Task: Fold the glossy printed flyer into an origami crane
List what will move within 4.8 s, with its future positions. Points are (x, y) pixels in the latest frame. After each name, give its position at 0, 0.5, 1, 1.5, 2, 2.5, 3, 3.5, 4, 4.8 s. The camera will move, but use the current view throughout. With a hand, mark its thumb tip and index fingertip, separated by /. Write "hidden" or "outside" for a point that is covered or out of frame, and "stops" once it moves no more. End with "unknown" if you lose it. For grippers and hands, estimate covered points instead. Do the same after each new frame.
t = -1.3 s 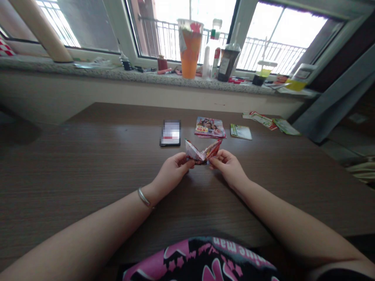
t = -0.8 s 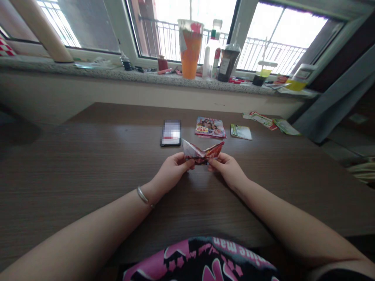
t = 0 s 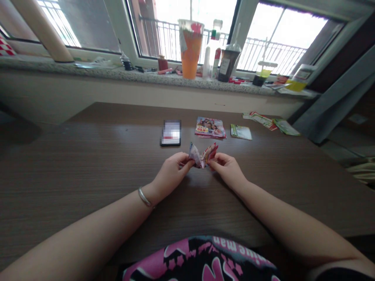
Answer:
left hand: (196, 161)/(196, 164) (200, 167)/(199, 165) (198, 163)/(198, 158) (200, 164)/(200, 162) (201, 165)/(201, 160) (198, 164)/(198, 160) (197, 165)/(198, 161) (194, 160)/(191, 147) (199, 169)/(198, 155) (195, 160)/(192, 159)
right hand: (206, 162)/(210, 165) (206, 160)/(209, 163) (205, 161)/(207, 161) (204, 162)/(208, 162) (203, 162)/(205, 160) (203, 162)/(204, 160) (204, 161)/(204, 157) (209, 156)/(212, 152) (203, 166)/(210, 151) (208, 159)/(210, 158)

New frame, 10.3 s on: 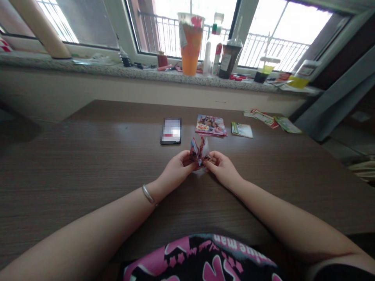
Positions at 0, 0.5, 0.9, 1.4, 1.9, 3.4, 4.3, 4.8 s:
folded glossy printed flyer: (200, 152) (200, 154) (200, 155) (202, 156) (200, 159) (201, 166) stops
left hand: (203, 164)/(199, 158) (202, 166)/(203, 156) (202, 166)/(203, 163) (199, 162)/(201, 161) (199, 160)/(199, 158) (201, 163)/(200, 161) (201, 167)/(201, 167) (201, 166)/(199, 163)
right hand: (200, 163)/(206, 161) (199, 166)/(204, 161) (200, 165)/(203, 160) (200, 167)/(200, 163) (201, 164)/(206, 165) (203, 164)/(206, 163) (205, 169)/(205, 168) (202, 166)/(203, 164)

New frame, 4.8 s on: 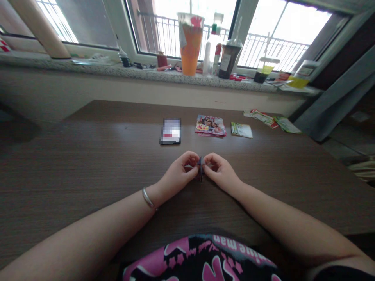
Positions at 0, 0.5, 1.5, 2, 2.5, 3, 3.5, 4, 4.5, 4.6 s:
folded glossy printed flyer: (200, 169) (200, 167) (201, 165) (200, 165) (201, 164) (201, 164) (202, 164) (203, 160) stops
left hand: (201, 168)/(199, 164) (202, 168)/(200, 163) (197, 170)/(201, 158) (195, 169)/(198, 163) (195, 169)/(197, 169) (196, 171)/(198, 169) (196, 173)/(201, 165) (197, 177)/(204, 172) (193, 180)/(205, 172) (193, 180)/(206, 173)
right hand: (202, 167)/(203, 166) (200, 168)/(203, 166) (202, 166)/(206, 162) (205, 164)/(202, 162) (199, 173)/(201, 163) (199, 176)/(201, 162) (200, 171)/(200, 154) (203, 166)/(202, 151) (203, 161)/(207, 145) (204, 158)/(207, 143)

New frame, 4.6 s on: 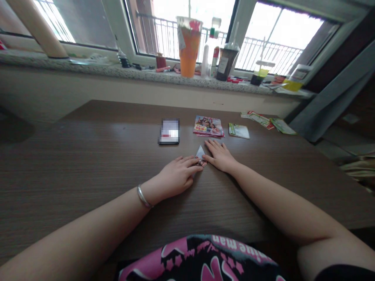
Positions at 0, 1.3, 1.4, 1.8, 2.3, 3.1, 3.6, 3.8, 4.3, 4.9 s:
folded glossy printed flyer: (200, 158) (200, 159) (201, 158) (199, 157) (196, 161) (196, 164) (196, 165) (196, 163) (198, 163) (203, 155)
left hand: (192, 177)/(204, 169) (189, 175)/(203, 167) (189, 175)/(203, 167) (191, 173)/(203, 167) (190, 167)/(195, 159) (190, 166)/(190, 166) (190, 165)/(187, 164) (191, 164)/(192, 157) (190, 163)/(193, 160) (196, 155)/(195, 154)
right hand: (203, 156)/(205, 142) (197, 144)/(206, 140) (198, 144)/(206, 140) (203, 140)/(202, 140) (202, 164)/(199, 159) (203, 165)/(203, 166) (204, 164)/(206, 166) (204, 164)/(203, 161) (206, 164)/(203, 162) (211, 155)/(210, 156)

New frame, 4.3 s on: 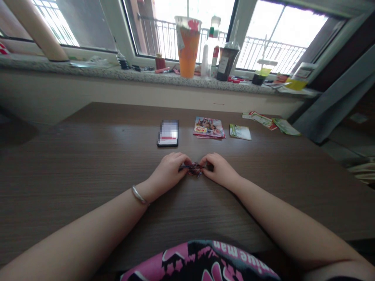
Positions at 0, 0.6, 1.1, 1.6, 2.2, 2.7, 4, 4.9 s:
folded glossy printed flyer: (195, 169) (200, 160) (201, 157) (200, 157) (201, 161) stops
left hand: (186, 169)/(189, 166) (193, 160)/(193, 159) (189, 155)/(188, 156) (189, 154)/(185, 156) (195, 160)/(192, 162) (195, 161)/(200, 164) (197, 163)/(201, 162) (196, 167)/(200, 166)
right hand: (204, 170)/(201, 168) (209, 160)/(209, 161) (212, 157)/(211, 158) (211, 157)/(213, 158) (210, 162)/(210, 163) (210, 165)/(205, 165) (209, 162)/(208, 163) (212, 164)/(209, 166)

